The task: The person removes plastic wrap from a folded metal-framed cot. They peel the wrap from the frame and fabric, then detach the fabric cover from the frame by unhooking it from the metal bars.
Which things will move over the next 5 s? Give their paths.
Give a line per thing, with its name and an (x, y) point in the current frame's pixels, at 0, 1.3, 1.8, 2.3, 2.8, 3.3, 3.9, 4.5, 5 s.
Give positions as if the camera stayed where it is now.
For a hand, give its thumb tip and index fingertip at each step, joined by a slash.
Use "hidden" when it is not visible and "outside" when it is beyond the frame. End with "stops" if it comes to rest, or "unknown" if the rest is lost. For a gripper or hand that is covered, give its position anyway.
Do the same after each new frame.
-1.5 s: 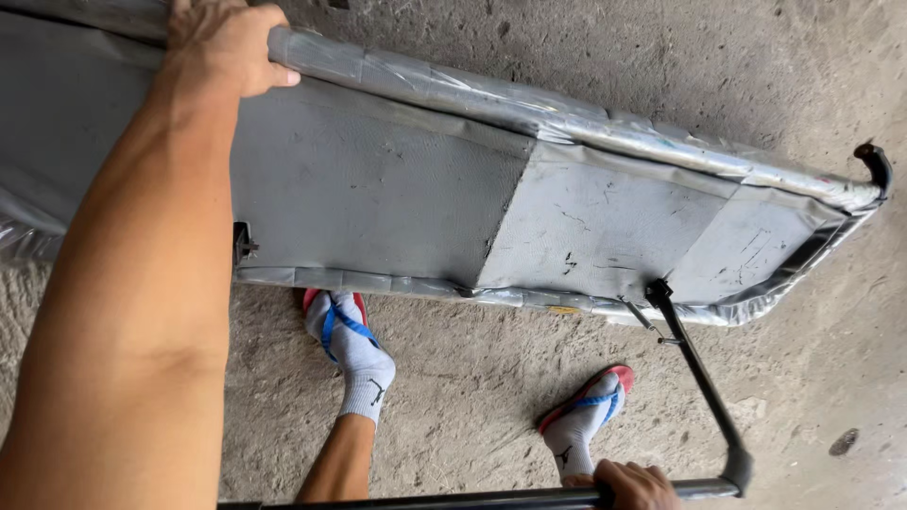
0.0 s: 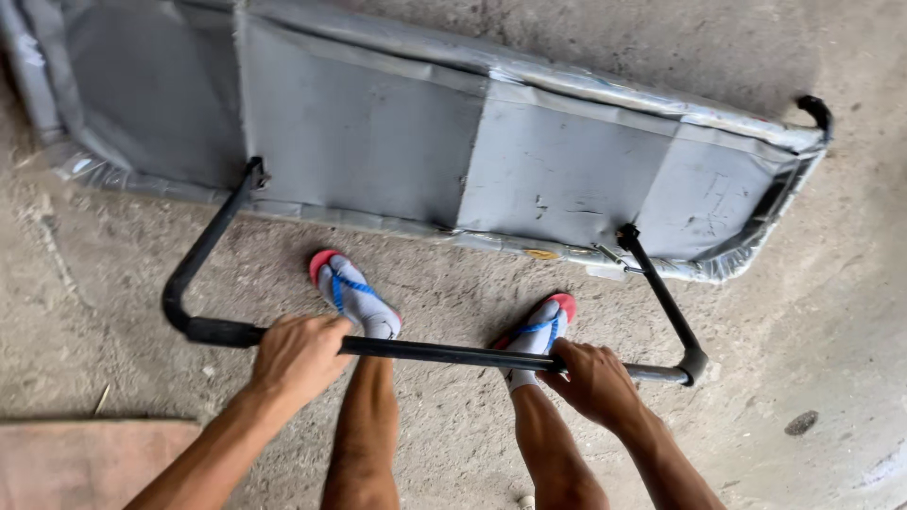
plastic-wrapped metal cot frame: (439, 149) (410, 140) stops
gray fabric cover: (425, 153) (406, 141) stops
left hand: (347, 356)/(338, 337) (359, 391)/(359, 385) (150, 196)/(160, 197) (172, 165)/(176, 177) (166, 145)/(150, 162) (129, 120)/(111, 117) (119, 18)/(94, 5) outside (145, 7)/(137, 25)
right hand: (542, 372)/(554, 367) (246, 252)/(257, 224) (286, 278)/(281, 263) (284, 281)/(287, 279) (311, 298)/(326, 276) (414, 334)/(433, 311) (183, 291)/(197, 283) (211, 272)/(221, 256) (201, 202)/(208, 189)

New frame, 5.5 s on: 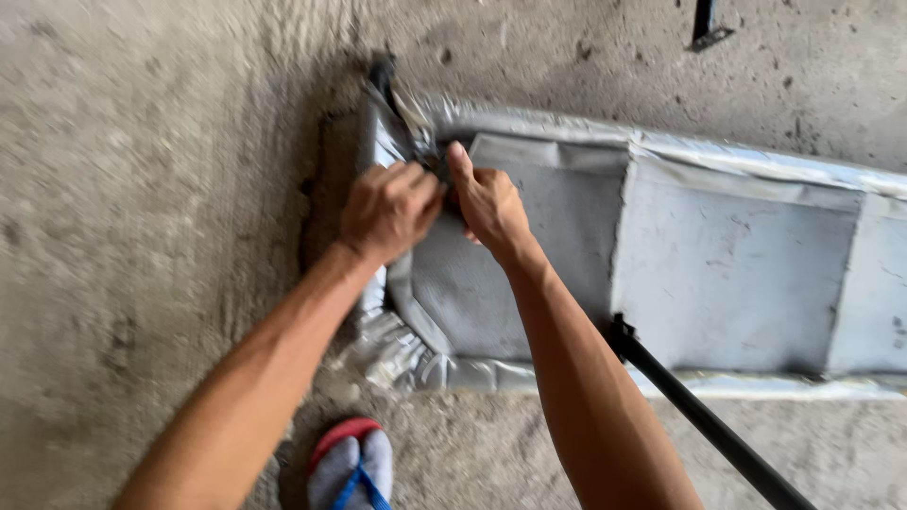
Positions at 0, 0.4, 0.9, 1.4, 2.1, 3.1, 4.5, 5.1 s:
left hand: (440, 192)/(425, 197) (433, 209)/(428, 207) (433, 207)/(422, 214) (435, 212)/(421, 217) (424, 189)/(428, 172) (431, 198)/(433, 174) (448, 264)/(459, 234) (435, 221)/(416, 207)
right hand: (457, 151)/(461, 208) (449, 176)/(458, 195) (454, 182)/(460, 208) (455, 190)/(467, 218) (447, 144)/(457, 200) (454, 164)/(449, 209) (491, 226)/(479, 256) (456, 227)/(459, 246)

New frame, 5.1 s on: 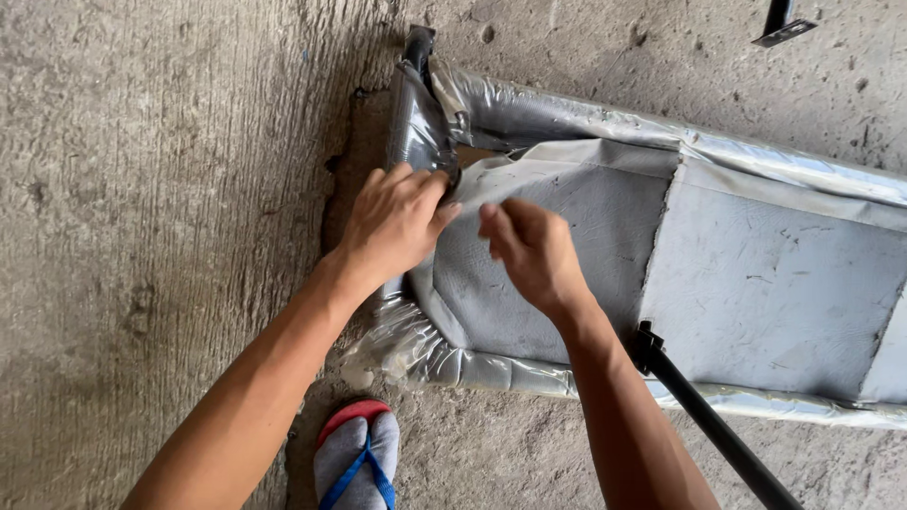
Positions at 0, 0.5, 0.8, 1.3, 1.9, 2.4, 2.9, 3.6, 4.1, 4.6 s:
gray fabric cover: (777, 295) (754, 288) (743, 281) (768, 292) (763, 287) (756, 286) (767, 288) (778, 287) (771, 287) (767, 285)
left hand: (460, 208)/(441, 191) (462, 211)/(442, 201) (459, 206)/(445, 211) (440, 220)/(445, 206) (471, 256)/(453, 228) (475, 207)/(443, 225) (469, 186)/(451, 223) (619, 271)/(578, 297) (490, 357)/(440, 328) (469, 332)/(461, 336)
right hand: (482, 217)/(483, 237) (475, 224)/(472, 231) (432, 221)/(469, 228) (466, 203)/(476, 236) (502, 221)/(492, 244) (399, 312)/(449, 294) (469, 293)/(469, 308) (488, 371)/(498, 357) (491, 344)/(494, 357) (506, 339)/(507, 362)

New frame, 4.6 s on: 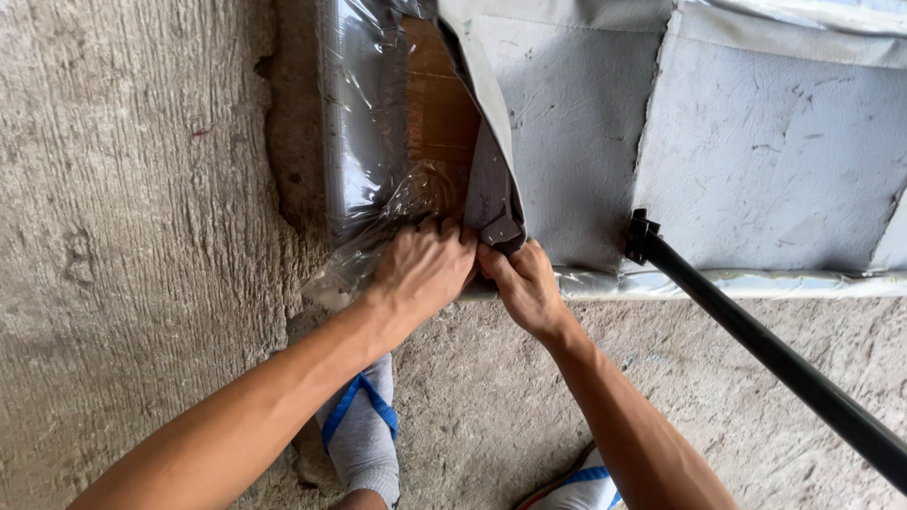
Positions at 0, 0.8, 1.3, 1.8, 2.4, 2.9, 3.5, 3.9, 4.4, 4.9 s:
gray fabric cover: (772, 156) (773, 156) (771, 154) (765, 155) (775, 160) (765, 170) (759, 188) (755, 203) stops
left hand: (453, 251)/(446, 257) (495, 234)/(491, 239) (542, 245)/(513, 269) (595, 259)/(564, 300) (521, 243)/(491, 279) (526, 328)/(481, 313) (515, 270)/(528, 226) (509, 256)/(529, 226) (517, 252)/(522, 235) (549, 234)/(552, 229)
right hand: (488, 247)/(493, 273) (514, 238)/(519, 271) (508, 265)/(525, 259) (572, 258)/(576, 275) (649, 286)/(659, 293) (657, 214)/(662, 200) (637, 271)/(641, 261) (635, 274)/(641, 261) (631, 277)/(645, 265) (636, 257)/(641, 250)

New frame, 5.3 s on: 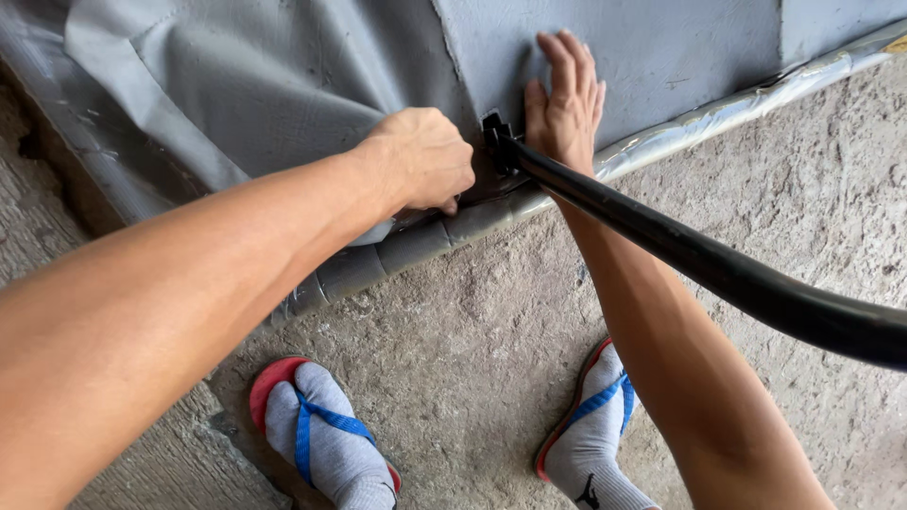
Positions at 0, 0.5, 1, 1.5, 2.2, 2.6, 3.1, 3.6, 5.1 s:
gray fabric cover: (616, 50) (611, 43) (620, 49) (621, 37) outside outside outside outside outside
left hand: (446, 216)/(426, 188) (497, 179)/(470, 180) (453, 168)/(433, 172) (430, 185)/(422, 188) (434, 202)/(390, 169) outside outside outside (466, 52)/(489, 52)
right hand: (537, 75)/(546, 27) (564, 70)/(555, 36) (544, 157)/(541, 138) (537, 159)/(537, 153) (538, 172)/(534, 158) (539, 53)/outside (541, 27)/outside (547, 36)/outside (550, 49)/outside

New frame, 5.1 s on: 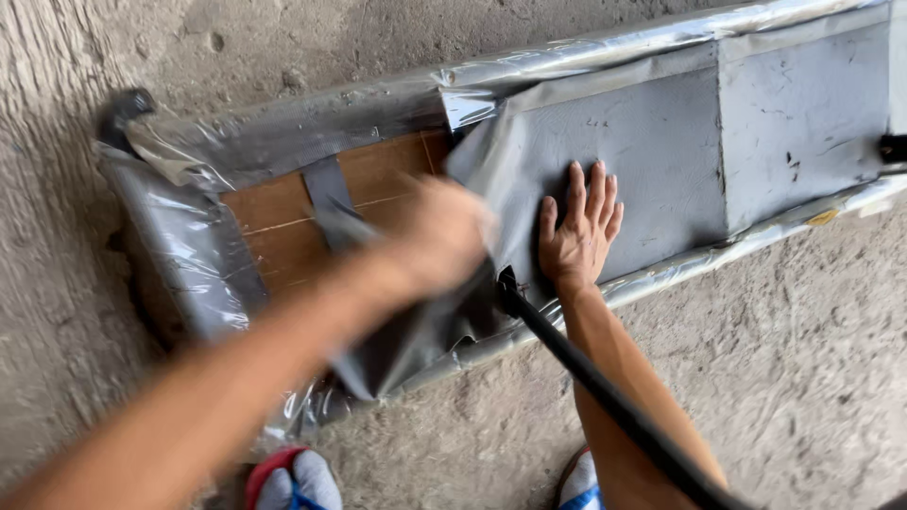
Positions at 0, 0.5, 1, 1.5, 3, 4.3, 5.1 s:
gray fabric cover: (624, 177) (645, 203) (650, 180) (643, 182) (610, 232) (599, 219) (594, 223)
left hand: (489, 212)/(507, 213) (487, 206)/(461, 214) (537, 218)/(501, 227) (473, 44)/(441, 73) (469, 48)/(434, 68) (465, 46)/(429, 68) (449, 49)/(417, 63)
right hand: (551, 198)/(581, 158) (560, 153)/(573, 145) (489, 97)/(504, 136) (506, 112)/(508, 153) (643, 119)/(639, 108) (631, 105)/(649, 148) (729, 80)/(753, 64)

